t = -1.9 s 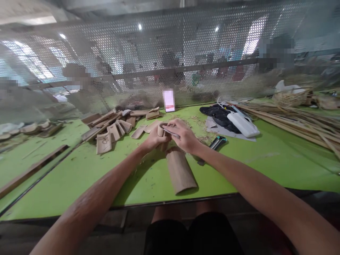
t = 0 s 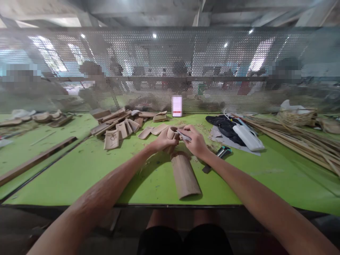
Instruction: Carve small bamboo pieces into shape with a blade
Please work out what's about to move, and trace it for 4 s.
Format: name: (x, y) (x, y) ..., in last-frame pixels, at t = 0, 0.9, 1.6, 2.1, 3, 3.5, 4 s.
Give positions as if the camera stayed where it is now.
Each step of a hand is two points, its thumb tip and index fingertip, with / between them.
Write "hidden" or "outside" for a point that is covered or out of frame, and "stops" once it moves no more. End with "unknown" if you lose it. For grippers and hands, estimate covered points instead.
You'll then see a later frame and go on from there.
right hand: (182, 136)/(176, 129) (180, 141)/(176, 128) (182, 139)/(177, 127) (183, 136)/(177, 126) (185, 135)/(181, 132) (184, 134)/(184, 136) (183, 135)/(181, 134)

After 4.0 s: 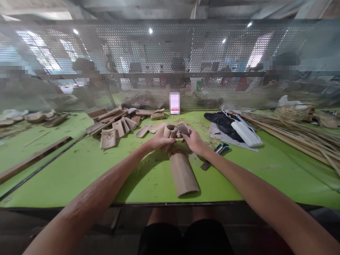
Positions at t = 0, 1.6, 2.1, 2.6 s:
right hand: (181, 133)/(179, 132) (184, 125)/(181, 129) (189, 121)/(181, 127) (185, 123)/(183, 130)

